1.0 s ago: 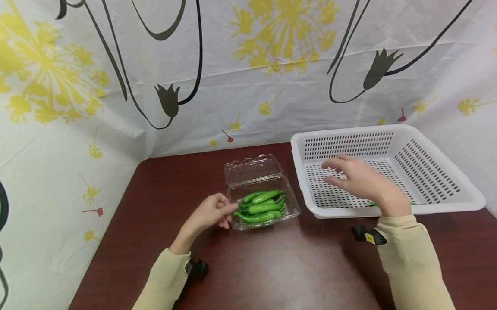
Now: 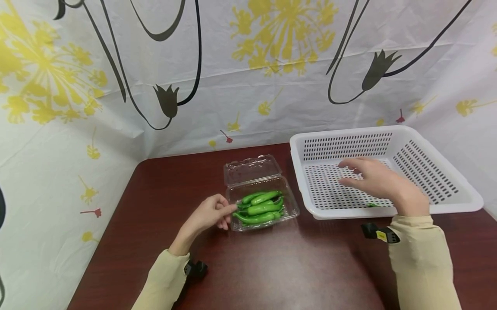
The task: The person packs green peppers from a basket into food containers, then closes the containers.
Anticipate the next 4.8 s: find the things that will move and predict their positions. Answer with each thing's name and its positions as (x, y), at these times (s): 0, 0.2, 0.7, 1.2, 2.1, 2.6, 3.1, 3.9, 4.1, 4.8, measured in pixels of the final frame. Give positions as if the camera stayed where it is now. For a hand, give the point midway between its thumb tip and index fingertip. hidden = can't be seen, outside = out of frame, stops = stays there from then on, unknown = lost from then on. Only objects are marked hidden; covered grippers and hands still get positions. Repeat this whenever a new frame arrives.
slender dark green pepper: (374, 205) (374, 205) (374, 205) (374, 205) (374, 205) (374, 205) (374, 205) (386, 204) stops
right hand: (343, 175) (346, 174) (355, 176) (363, 178) (381, 182) (383, 187) (385, 191) (389, 201) (389, 202) (389, 207)

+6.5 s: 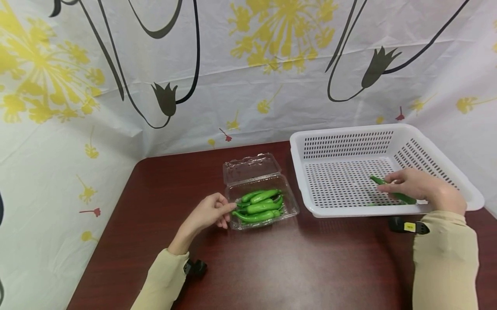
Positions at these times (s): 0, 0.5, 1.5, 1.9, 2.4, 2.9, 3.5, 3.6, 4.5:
slender dark green pepper: (392, 189) (387, 177) (383, 169) (378, 168) (374, 165) (369, 164) (363, 164) (362, 164) (344, 168)
right hand: (386, 191) (384, 182) (379, 173) (373, 172) (371, 171) (366, 169) (359, 169) (357, 169) (341, 173)

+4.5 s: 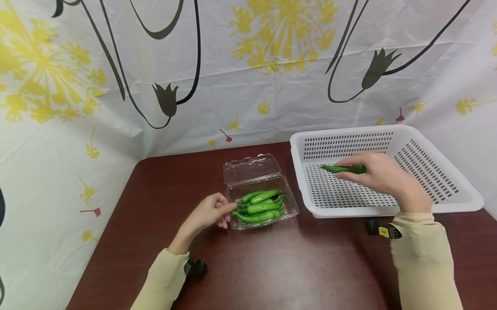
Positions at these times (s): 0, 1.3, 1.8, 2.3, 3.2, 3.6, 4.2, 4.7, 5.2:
slender dark green pepper: (344, 169) (318, 171) (311, 173) (302, 177) (288, 184) (278, 191) (270, 198) (266, 203) (263, 206)
right hand: (341, 174) (319, 174) (313, 177) (306, 183) (290, 190) (282, 196) (276, 202) (272, 206) (272, 207)

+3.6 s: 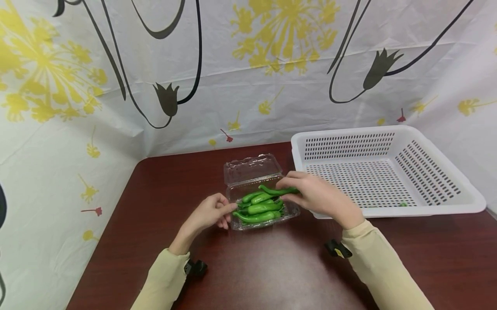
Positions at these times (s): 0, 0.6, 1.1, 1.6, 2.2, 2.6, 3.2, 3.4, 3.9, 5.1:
slender dark green pepper: (279, 191) (271, 199) (266, 203) (263, 207) (261, 210) (258, 212) (257, 213) (256, 213) (259, 211) (259, 211)
right hand: (283, 196) (276, 202) (273, 206) (273, 208) (270, 213) (264, 214) (261, 214) (261, 214) (262, 212) (265, 208)

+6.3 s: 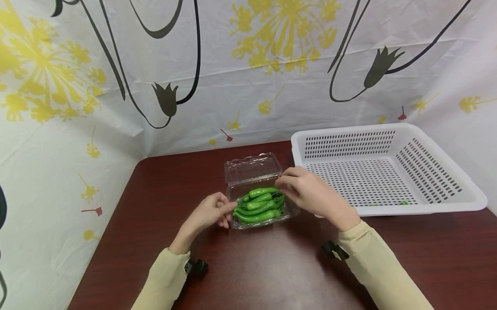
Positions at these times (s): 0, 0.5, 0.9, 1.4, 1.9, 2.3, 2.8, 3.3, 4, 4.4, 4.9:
right hand: (282, 189) (290, 184) (295, 182) (302, 178) (309, 174) (316, 173) (324, 174) (328, 178) (334, 182) (339, 185) (346, 187)

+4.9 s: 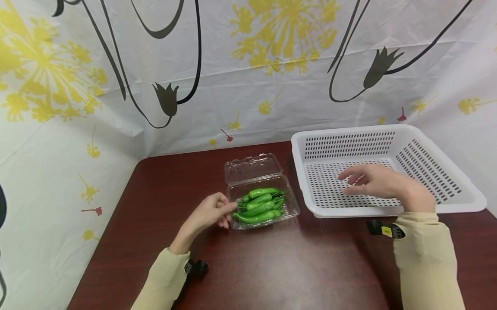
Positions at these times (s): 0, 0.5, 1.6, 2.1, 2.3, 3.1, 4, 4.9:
plump light green pepper: (392, 204) (392, 204) (392, 204) (392, 204) (392, 204) (392, 204) (384, 203) (383, 200)
right hand: (345, 187) (353, 190) (370, 195) (375, 197) (377, 197) (382, 201) (394, 207) (384, 201)

